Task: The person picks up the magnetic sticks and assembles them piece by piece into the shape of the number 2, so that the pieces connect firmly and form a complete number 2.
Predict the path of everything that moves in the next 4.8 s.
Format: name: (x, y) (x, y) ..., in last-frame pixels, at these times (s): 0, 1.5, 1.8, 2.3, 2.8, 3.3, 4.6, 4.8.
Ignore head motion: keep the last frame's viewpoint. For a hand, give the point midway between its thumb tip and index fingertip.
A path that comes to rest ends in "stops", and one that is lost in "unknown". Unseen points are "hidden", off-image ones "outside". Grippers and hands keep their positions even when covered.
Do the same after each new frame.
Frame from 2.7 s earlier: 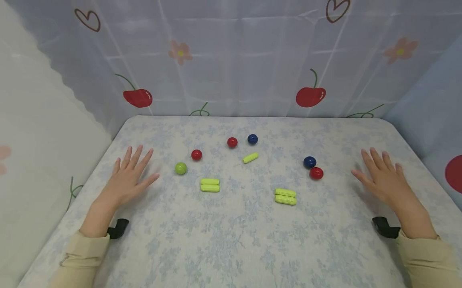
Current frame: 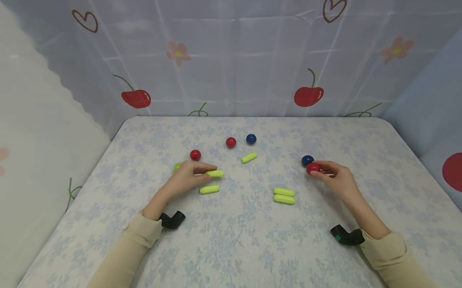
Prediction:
lime green magnetic stick: (214, 174) (241, 189) stops
red magnetic ball: (313, 169) (257, 187) stops
red magnetic ball: (195, 155) (195, 155) (195, 155) (195, 155) (195, 155) (195, 155) (225, 184) (225, 185)
left hand: (217, 173) (241, 189) (241, 189) (241, 187) (200, 154) (200, 153) (229, 185) (230, 185)
right hand: (314, 167) (258, 187) stops

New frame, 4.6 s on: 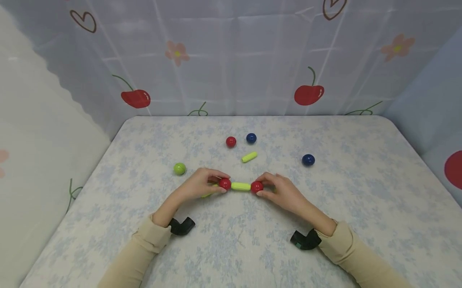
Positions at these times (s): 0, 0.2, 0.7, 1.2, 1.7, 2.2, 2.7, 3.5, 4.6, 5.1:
lime green magnetic stick: (250, 157) (250, 157) (250, 157) (250, 157) (250, 157) (250, 157) (249, 157) (256, 199) stops
right hand: (258, 189) (258, 189) (258, 187) (258, 187) (262, 179) (251, 157) (249, 158) (259, 200) (261, 184) (256, 183)

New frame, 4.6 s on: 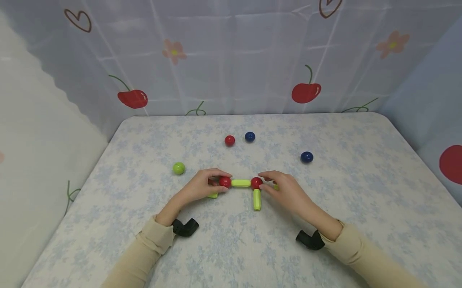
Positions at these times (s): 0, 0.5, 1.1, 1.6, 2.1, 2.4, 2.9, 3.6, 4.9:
red magnetic ball: (230, 141) (230, 141) (230, 141) (231, 141) (236, 161) (245, 207) (256, 216) stops
left hand: (231, 184) (231, 183) (231, 139) (236, 143) (241, 163) (250, 206) (259, 214) (260, 211) (257, 214)
right hand: (261, 182) (256, 182) (256, 182) (256, 182) (257, 181) (257, 181) (257, 181) (258, 181) (257, 202)

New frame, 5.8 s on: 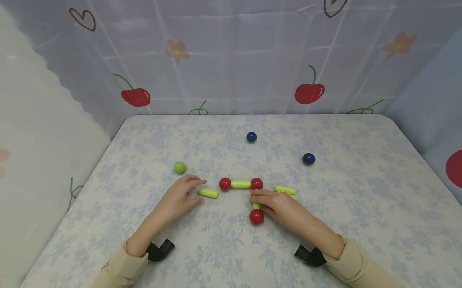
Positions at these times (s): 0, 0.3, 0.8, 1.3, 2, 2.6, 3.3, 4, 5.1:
lime green magnetic stick: (256, 200) (256, 200) (256, 200) (256, 199) (256, 196) (255, 194) (254, 192) stops
lime green magnetic stick: (209, 194) (208, 194) (227, 211) (238, 214) (238, 212) (237, 208) stops
red magnetic ball: (257, 217) (257, 217) (257, 217) (257, 217) (254, 214) (253, 210) stops
green magnetic ball: (180, 167) (180, 167) (180, 167) (180, 167) (180, 167) (180, 167) (179, 167) (214, 200) (220, 203)
left hand: (207, 191) (209, 196) (227, 212) (238, 215) (238, 213) (222, 192) (187, 167) (218, 199) (224, 201)
right hand: (256, 205) (257, 205) (257, 205) (257, 204) (252, 213) (249, 212) unknown

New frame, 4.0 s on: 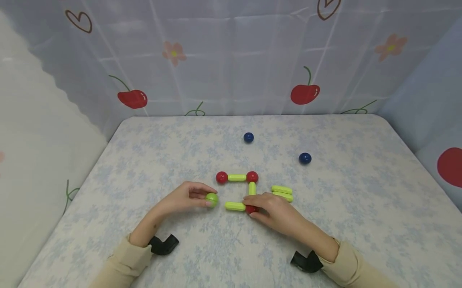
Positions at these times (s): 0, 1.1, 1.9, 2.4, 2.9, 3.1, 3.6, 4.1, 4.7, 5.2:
lime green magnetic stick: (283, 197) hidden (283, 201) (231, 224) (220, 219) stops
right hand: (248, 208) (255, 201) (282, 204) (232, 225) (221, 222) stops

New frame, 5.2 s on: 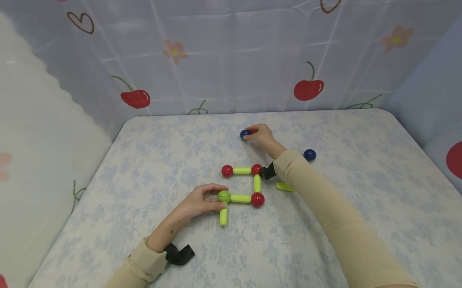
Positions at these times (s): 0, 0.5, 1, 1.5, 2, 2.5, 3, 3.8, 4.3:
lime green magnetic stick: (243, 171) (243, 171) (243, 171) (243, 171) (243, 171) (243, 171) (243, 171) (243, 163) (245, 161)
lime green magnetic stick: (257, 183) (257, 183) (257, 183) (257, 183) (257, 183) (257, 183) (257, 183) (258, 174) (260, 172)
lime green magnetic stick: (241, 198) (241, 198) (241, 198) (241, 198) (241, 198) (241, 198) (241, 198) (243, 189) (243, 186)
lime green magnetic stick: (224, 215) (224, 215) (224, 215) (224, 215) (224, 215) (224, 213) (224, 213) (229, 204) (229, 200)
red magnetic ball: (257, 170) (257, 170) (257, 170) (257, 170) (257, 170) (257, 170) (257, 170) (257, 162) (259, 159)
red magnetic ball: (227, 171) (227, 171) (227, 171) (227, 171) (227, 171) (227, 171) (227, 171) (229, 163) (230, 161)
red magnetic ball: (258, 199) (258, 199) (258, 199) (258, 199) (258, 199) (258, 199) (258, 199) (258, 189) (259, 187)
green magnetic ball: (224, 197) (224, 196) (224, 196) (224, 196) (224, 197) (224, 197) (224, 197) (227, 188) (228, 184)
blue magnetic ball: (245, 135) (244, 146) (229, 235) (224, 232) (224, 231) (224, 231) (223, 231) (229, 221) (230, 217)
left hand: (229, 197) (229, 197) (229, 197) (229, 196) (226, 199) (224, 219) (227, 223) (234, 216) (234, 213)
right hand: (247, 133) (247, 146) (232, 232) (228, 229) (228, 228) (228, 229) (230, 231) (290, 187) (289, 191)

